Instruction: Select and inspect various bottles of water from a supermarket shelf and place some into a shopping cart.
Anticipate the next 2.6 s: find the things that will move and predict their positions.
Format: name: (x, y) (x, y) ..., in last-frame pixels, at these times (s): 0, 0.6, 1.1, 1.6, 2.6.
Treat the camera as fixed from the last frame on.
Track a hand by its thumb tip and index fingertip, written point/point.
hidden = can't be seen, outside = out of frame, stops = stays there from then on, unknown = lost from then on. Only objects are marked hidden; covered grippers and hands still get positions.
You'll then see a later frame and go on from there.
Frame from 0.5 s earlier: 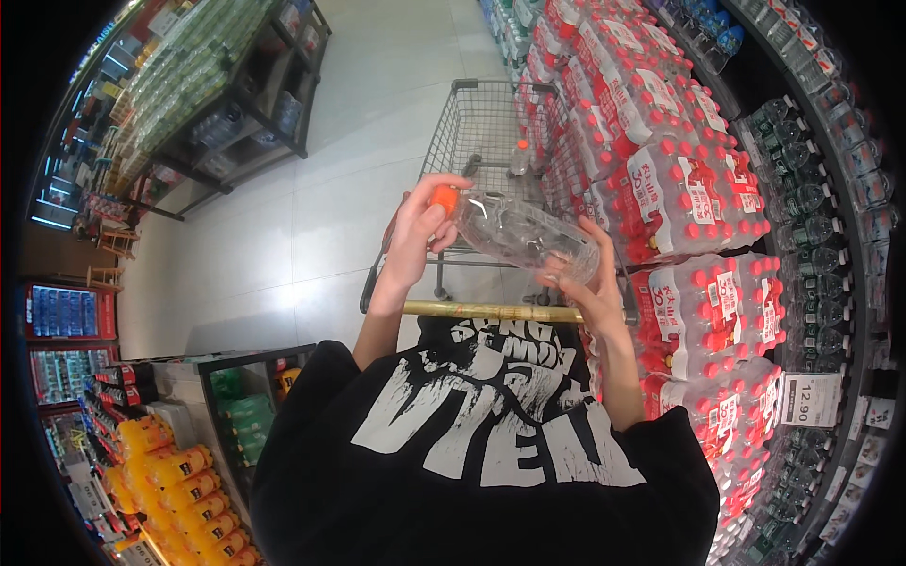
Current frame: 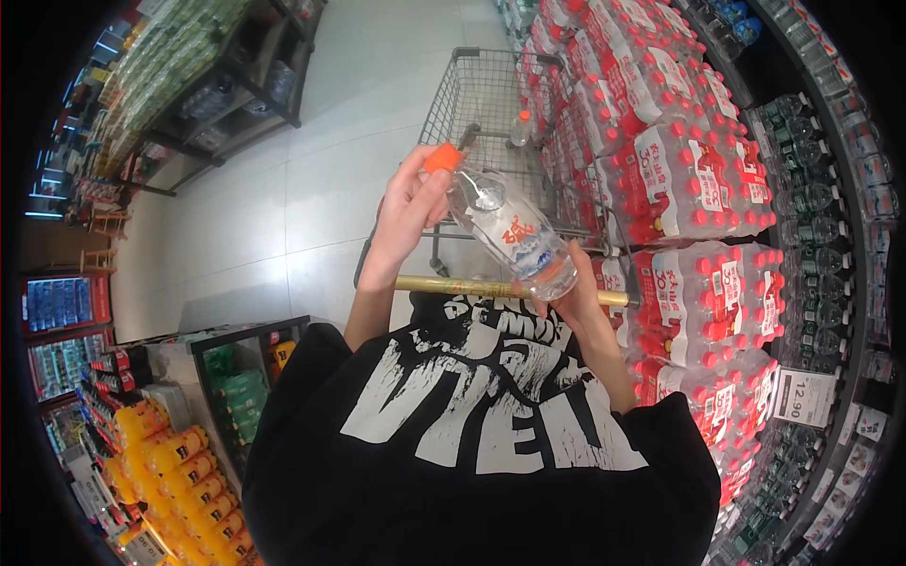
clear water bottle with orange cap: (504, 226) (508, 242) (500, 239) (507, 212) (600, 256)
left hand: (443, 170)/(459, 156) (469, 171)/(462, 188) (453, 165)/(454, 184) (458, 154)/(489, 150) (592, 278)/(618, 209)
right hand: (576, 235)/(527, 236) (568, 247)/(515, 276) (555, 245)/(500, 288) (514, 271)/(544, 246) (572, 283)/(608, 257)

